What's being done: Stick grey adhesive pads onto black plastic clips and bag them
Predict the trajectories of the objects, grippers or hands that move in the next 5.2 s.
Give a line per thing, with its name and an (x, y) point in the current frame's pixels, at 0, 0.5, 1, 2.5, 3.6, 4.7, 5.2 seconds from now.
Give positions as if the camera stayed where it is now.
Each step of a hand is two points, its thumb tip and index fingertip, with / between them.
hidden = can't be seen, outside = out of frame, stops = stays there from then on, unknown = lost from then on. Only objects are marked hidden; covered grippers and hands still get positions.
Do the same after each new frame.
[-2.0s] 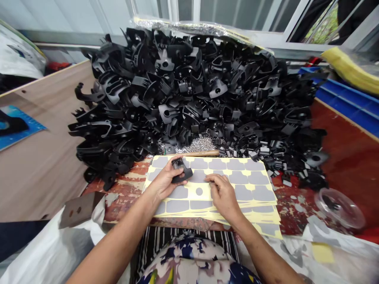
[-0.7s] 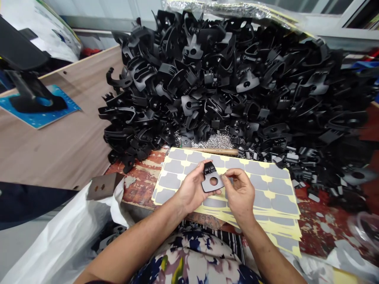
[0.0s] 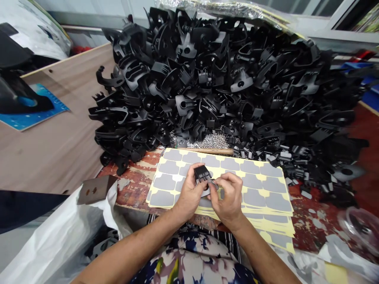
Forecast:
black plastic clip: hidden hidden hidden (197, 158) (202, 167) (205, 171) (195, 180)
grey adhesive pad: (211, 161) (211, 161) (211, 161) (211, 161) (215, 178) (206, 179) (197, 192)
right hand: (215, 184)/(215, 182) (217, 187)/(214, 188) (276, 132)/(273, 133) (224, 168)/(217, 164) (224, 172)/(229, 163) (218, 175)/(218, 169) (205, 185)/(208, 164)

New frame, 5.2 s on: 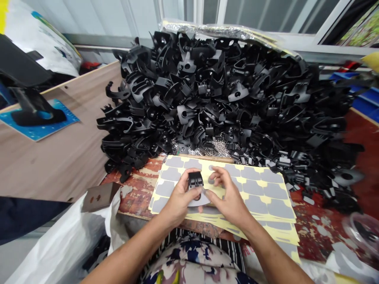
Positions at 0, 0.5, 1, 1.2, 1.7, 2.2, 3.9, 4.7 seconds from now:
black plastic clip: hidden (212, 144) (195, 180) (191, 169) (193, 170) (199, 181) hidden hidden
grey adhesive pad: (189, 193) (189, 193) (189, 193) (189, 193) (193, 201) (200, 188) hidden hidden
left hand: (204, 188)/(197, 172) (80, 257)/(96, 217) (199, 177)/(198, 162) (197, 171)/(195, 157) (199, 171)/(196, 159) (192, 164)/(203, 167) unknown
right hand: (206, 191)/(209, 170) (219, 146)/(214, 143) (202, 191)/(194, 187) (204, 199)/(194, 197) (207, 202)/(206, 198) (211, 184)/(214, 180) (200, 134)/(195, 133) (205, 183)/(199, 178)

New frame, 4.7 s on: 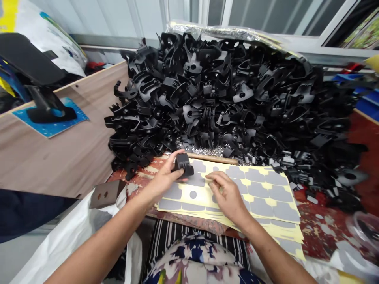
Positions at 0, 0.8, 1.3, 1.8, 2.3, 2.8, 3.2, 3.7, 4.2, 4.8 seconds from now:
black plastic clip: (184, 166) (187, 169) (198, 181) (197, 181) (197, 182) hidden hidden hidden hidden hidden
grey adhesive pad: (197, 181) (207, 193) (200, 189) (197, 188) (199, 193) hidden hidden hidden hidden hidden
black plastic clip: hidden hidden hidden hidden hidden hidden hidden (198, 195) (182, 166) (190, 172)
grey adhesive pad: (198, 166) (198, 166) (198, 166) (198, 166) (198, 166) (198, 166) (198, 166) (198, 166) (198, 166) (204, 185)
left hand: (188, 171)/(186, 151) (190, 167)/(185, 156) (191, 167)/(199, 166) (191, 168)/(198, 166) (203, 183)/(196, 172) unknown
right hand: (211, 181)/(205, 176) (218, 189)/(219, 185) (211, 184)/(213, 181) (210, 183)/(211, 182) (208, 187)/(208, 179) (214, 183)/(217, 172) (230, 152)/(222, 151) (205, 184)/(196, 177) (206, 176)/(199, 171) (213, 179)/(215, 171)

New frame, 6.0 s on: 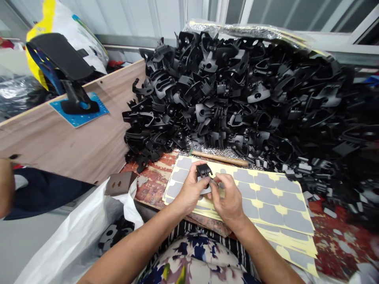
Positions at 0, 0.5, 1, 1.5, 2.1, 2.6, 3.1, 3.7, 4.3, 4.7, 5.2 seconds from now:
black plastic clip: hidden hidden hidden (185, 163) (192, 165) (202, 180) (202, 179) (201, 180) (140, 188) (147, 190) (153, 192)
grey adhesive pad: (174, 190) (174, 190) (174, 190) (174, 190) (180, 204) (203, 186) (202, 187) (202, 191) (151, 196) (153, 197) (156, 199)
right hand: (216, 184)/(215, 173) (216, 184)/(216, 177) (237, 151)/(233, 150) (200, 198)/(189, 193) (200, 206)/(195, 200) (215, 181)/(216, 175) (213, 183)/(213, 179) (210, 190)/(210, 178) (212, 182)/(207, 178) (221, 135)/(221, 133) (205, 175)/(196, 172)

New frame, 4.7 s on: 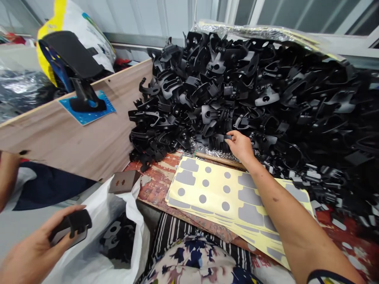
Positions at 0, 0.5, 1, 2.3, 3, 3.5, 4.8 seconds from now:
black plastic clip: (152, 191) (158, 193) (191, 192) (198, 199) (195, 200) (192, 200) (187, 194)
grey adhesive pad: (158, 199) (161, 201) (190, 204) (200, 210) (199, 209) (197, 209) (192, 203)
right hand: (227, 138)/(227, 135) (211, 179)/(202, 175) (201, 195)/(194, 197) (217, 197)/(211, 196) (211, 198)/(209, 202) (210, 198)/(213, 181) (211, 198)/(202, 191)

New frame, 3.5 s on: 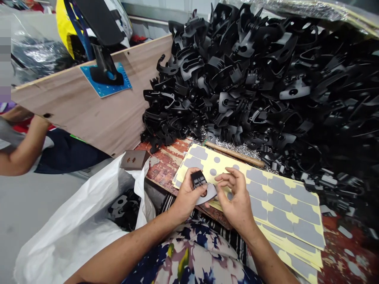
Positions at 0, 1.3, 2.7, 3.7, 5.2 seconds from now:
black plastic clip: (201, 185) (196, 179) (199, 180) (226, 182) (228, 195)
grey adhesive pad: (205, 194) (200, 187) (204, 188) (225, 200) (355, 274)
left hand: (209, 183)/(199, 172) (202, 176)/(194, 167) (207, 178)/(199, 168) (230, 176)/(220, 167) (232, 184)/(229, 179)
right hand: (219, 186)/(224, 170) (220, 186)/(212, 178) (215, 183)/(214, 187) (239, 210)/(238, 214) outside/(359, 278)

